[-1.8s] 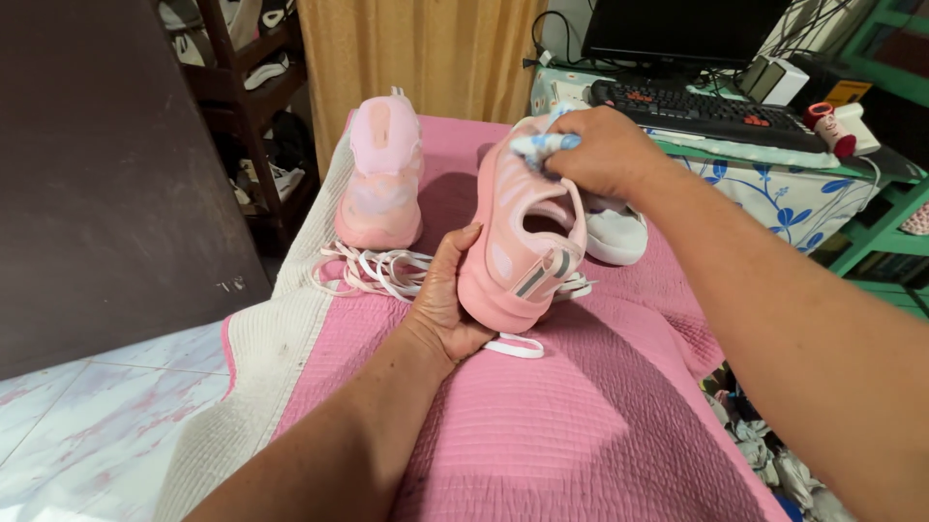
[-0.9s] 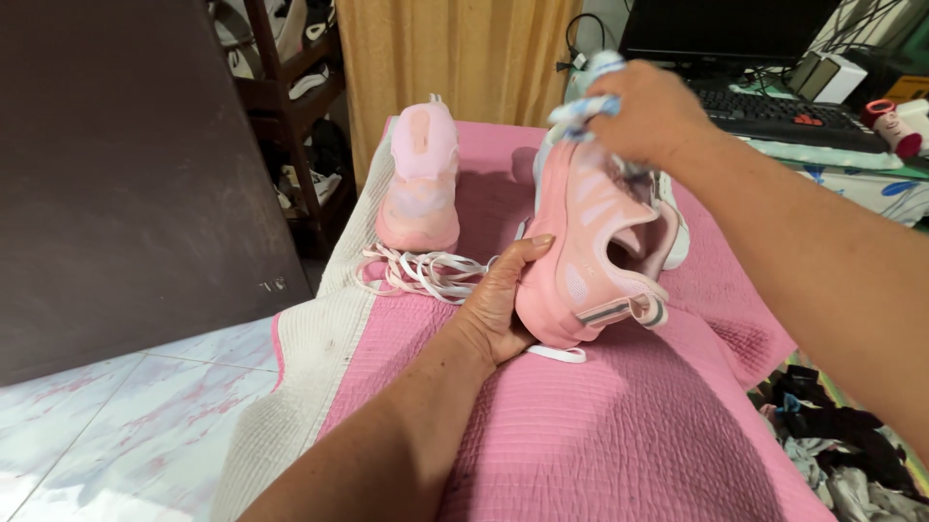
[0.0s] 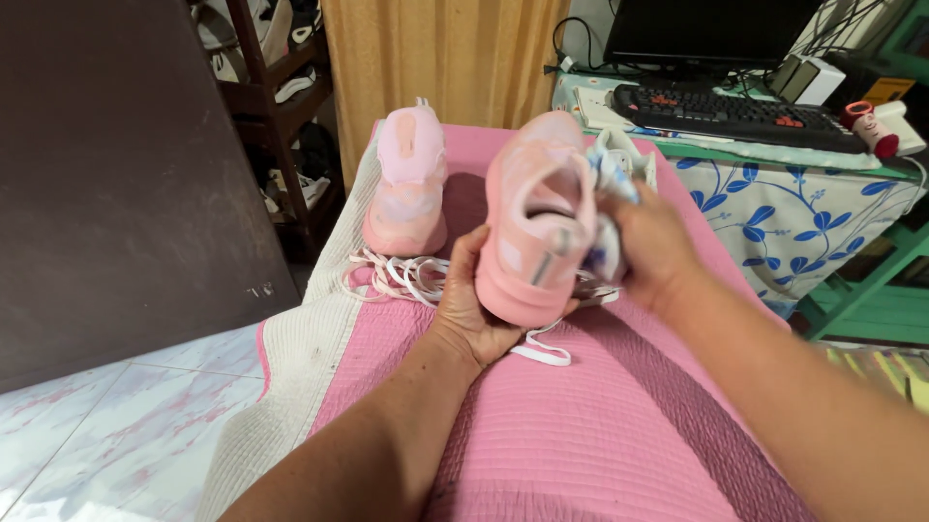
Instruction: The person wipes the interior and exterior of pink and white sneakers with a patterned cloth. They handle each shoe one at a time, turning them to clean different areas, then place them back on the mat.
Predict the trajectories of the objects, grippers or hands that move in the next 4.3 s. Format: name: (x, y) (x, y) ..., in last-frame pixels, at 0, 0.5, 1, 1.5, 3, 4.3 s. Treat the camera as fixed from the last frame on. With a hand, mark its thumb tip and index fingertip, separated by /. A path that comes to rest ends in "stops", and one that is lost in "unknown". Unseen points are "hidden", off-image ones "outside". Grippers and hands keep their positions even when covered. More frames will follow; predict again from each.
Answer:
pink sneaker: (537, 220) (533, 218) (543, 221) (524, 227) (509, 197) (568, 252)
blue and white patterned cloth: (613, 188) (604, 159) (604, 142) (590, 193) (500, 262) (543, 169)
left hand: (483, 224)/(539, 221) (474, 226)/(533, 222) (483, 223)/(541, 219) (475, 223)/(530, 220) (472, 222)/(535, 218) (526, 236)/(569, 246)
right hand: (599, 192)/(588, 178) (591, 168)/(592, 149) (587, 153)/(589, 132) (576, 200)/(581, 171) (506, 296)/(479, 287) (564, 191)/(541, 179)

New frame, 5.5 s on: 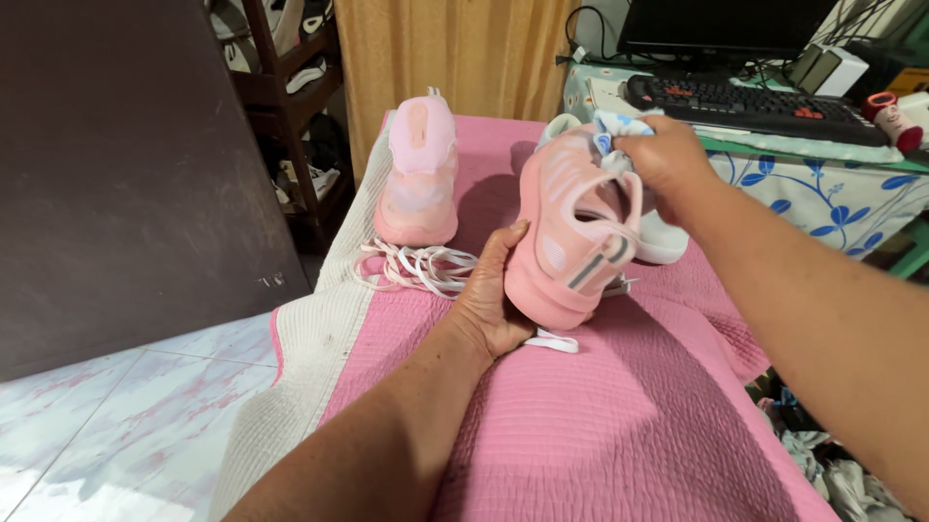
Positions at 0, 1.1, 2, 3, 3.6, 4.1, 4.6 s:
pink sneaker: (572, 229) (557, 227) (560, 192) (555, 211) (579, 230) (588, 249) (601, 254)
blue and white patterned cloth: (618, 133) (620, 176) (519, 268) (634, 181) (617, 152) (569, 168) (544, 183)
left hand: (522, 218)/(576, 230) (506, 218)/(556, 226) (511, 213)/(564, 226) (503, 208)/(561, 213) (534, 223)/(583, 229) (550, 229)/(589, 236) (557, 235)/(585, 239)
right hand: (617, 142)/(617, 131) (610, 189)/(604, 164) (525, 312)/(496, 294) (622, 192)/(623, 165) (628, 179)/(608, 163) (595, 191)/(567, 178) (581, 192)/(554, 200)

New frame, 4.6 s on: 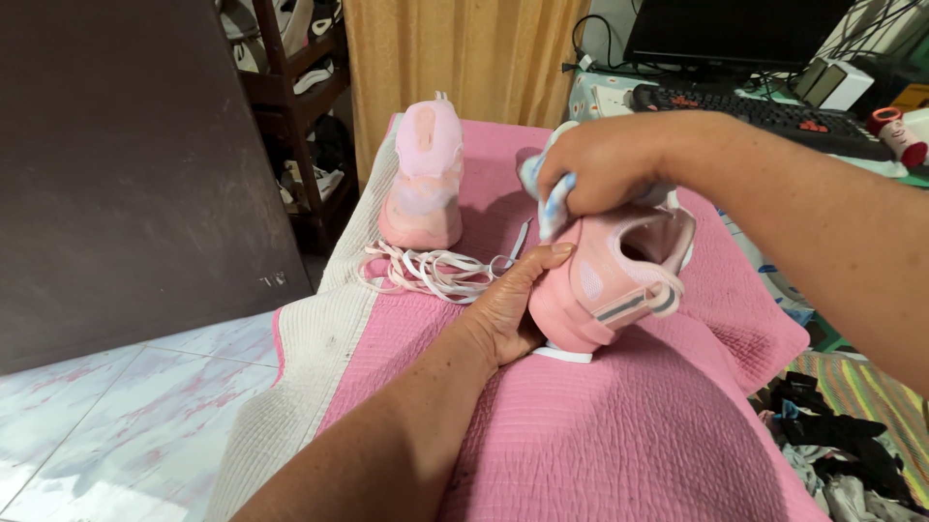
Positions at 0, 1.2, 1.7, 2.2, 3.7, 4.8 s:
pink sneaker: (607, 264) (575, 225) (535, 224) (540, 220) (521, 221) (553, 226)
blue and white patterned cloth: (552, 191) (649, 144) (599, 220) (604, 201) (578, 185) (615, 146)
left hand: (563, 244)/(591, 249) (528, 226)/(576, 229) (479, 216)/(552, 224) (491, 215)/(555, 222) (526, 223)/(512, 205) (557, 245)/(529, 211)
right hand: (588, 202)/(560, 209) (633, 149)/(629, 135) (585, 218)/(589, 193) (590, 200)/(589, 176) (571, 200)/(564, 182) (612, 151)/(618, 131)

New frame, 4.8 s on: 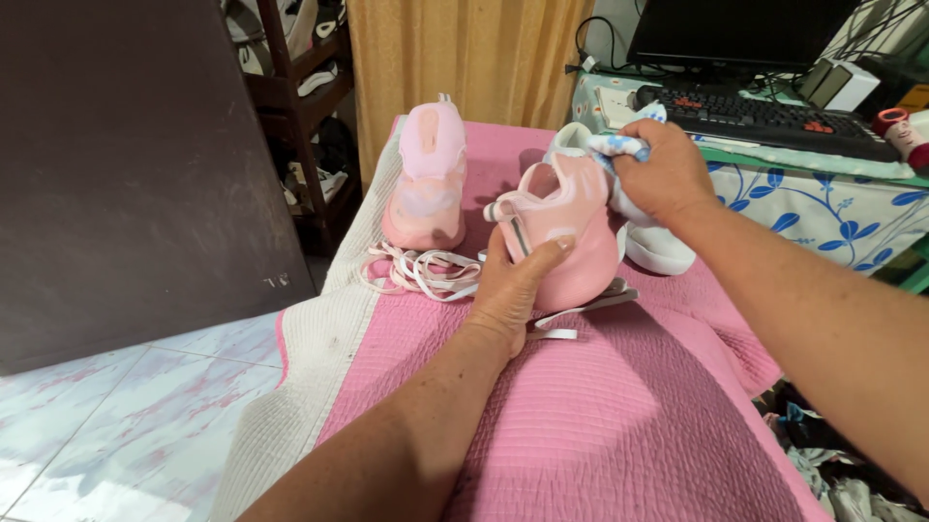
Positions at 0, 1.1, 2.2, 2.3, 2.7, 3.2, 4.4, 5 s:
pink sneaker: (560, 226) (642, 213) (582, 139) (572, 130) (546, 140) (539, 164) (523, 176) (523, 176)
blue and white patterned cloth: (621, 146) (718, 186) (682, 261) (648, 241) (585, 225) (555, 231) (599, 219) (580, 210)
white sneaker with black heel tab: (572, 141) (572, 141) (572, 141) (572, 141) (572, 141) (572, 141) (597, 171) (596, 171)
left hand: (564, 244)/(536, 212) (548, 238)/(543, 196) (434, 126)/(441, 130) (480, 173)/(482, 176) (544, 283)/(552, 263) (562, 313)/(574, 304) (557, 295)/(570, 289) (559, 297)/(573, 290)
right hand: (619, 152)/(624, 132) (704, 154)/(695, 162) (678, 215)/(661, 218) (651, 190)/(644, 195) (604, 182)/(593, 179) (577, 192)/(576, 195) (587, 188)/(583, 186) (585, 176)/(584, 170)

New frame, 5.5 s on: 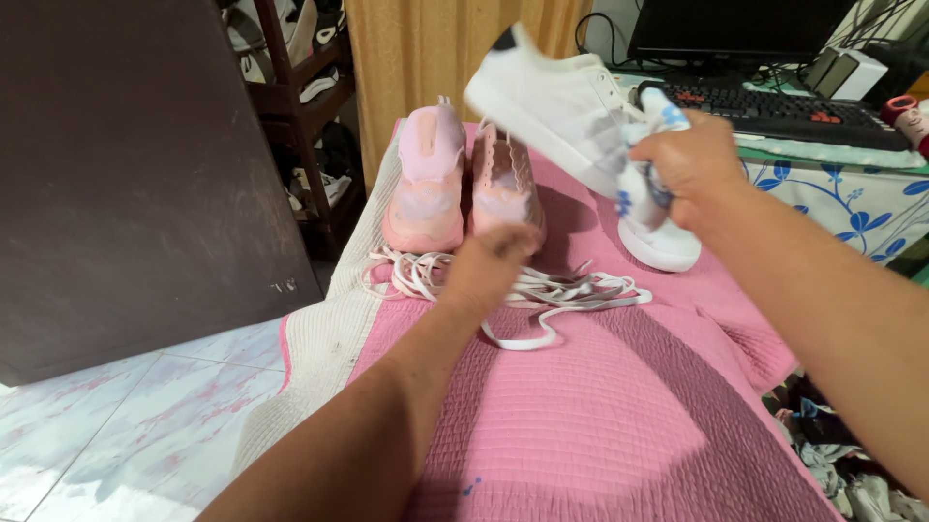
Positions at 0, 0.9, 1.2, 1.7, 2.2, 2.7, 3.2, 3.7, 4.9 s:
blue and white patterned cloth: (647, 162) (610, 176) (573, 193) (567, 218) (567, 222) (635, 165) (587, 210) (565, 222) (588, 195)
white sneaker with black heel tab: (559, 113) (557, 268) (553, 275) (553, 291) (550, 310) (572, 265) (570, 284) (551, 302) (552, 270)
left hand: (529, 244)/(536, 237) (552, 214)/(537, 218) (538, 223)/(528, 237) (545, 230)/(536, 246) (554, 236)/(544, 257) (553, 234)/(541, 249) (556, 235)/(543, 255) (546, 236)/(532, 247) (512, 223)/(519, 241)
right hand: (634, 151)/(640, 125) (583, 157)/(604, 129) (581, 210)/(569, 195) (568, 237)/(566, 222) (564, 233)/(562, 225) (639, 113)/(616, 132) (574, 227)/(581, 192) (567, 240)/(571, 217) (569, 208)/(587, 191)

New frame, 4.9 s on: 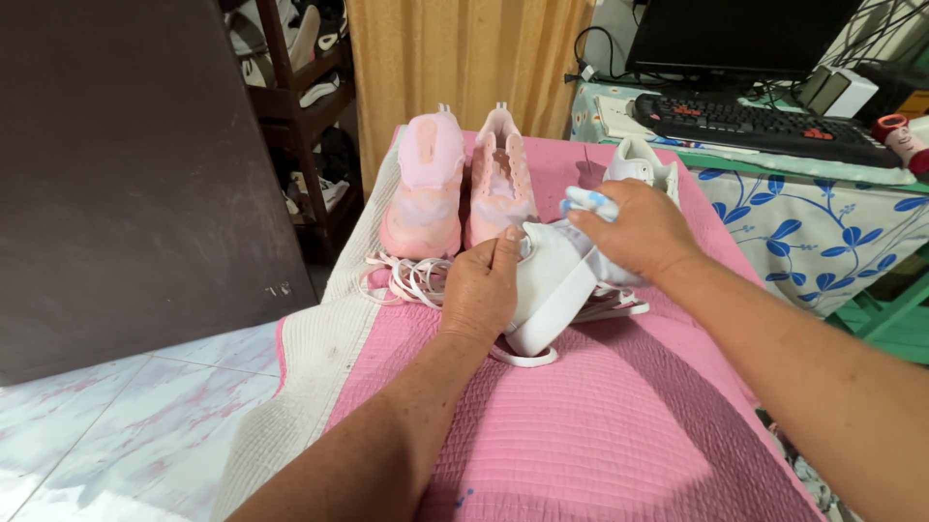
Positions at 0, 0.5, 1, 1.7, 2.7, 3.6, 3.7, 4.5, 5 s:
blue and white patterned cloth: (591, 204) (589, 211) (597, 238) (649, 273) (589, 222) (645, 169) (635, 159) (542, 212) (544, 220)
white sneaker with black heel tab: (555, 278) (552, 280) (556, 289) (588, 248) (561, 264) (541, 258) (529, 251) (482, 278) (492, 275)
left hand: (516, 231)/(522, 250) (517, 232)/(522, 257) (567, 276)/(537, 285) (588, 238)/(564, 249) (535, 188)/(586, 209) (623, 241)/(623, 253) (621, 238)/(610, 239) (567, 268)/(566, 275) (579, 282)/(572, 285)
right hand: (571, 217)/(589, 201) (572, 217)/(582, 206) (581, 246)/(592, 230) (639, 243)/(644, 238) (580, 236)/(584, 219) (630, 174)/(643, 156) (620, 172)/(623, 155) (548, 225)/(543, 204) (549, 238)/(541, 214)

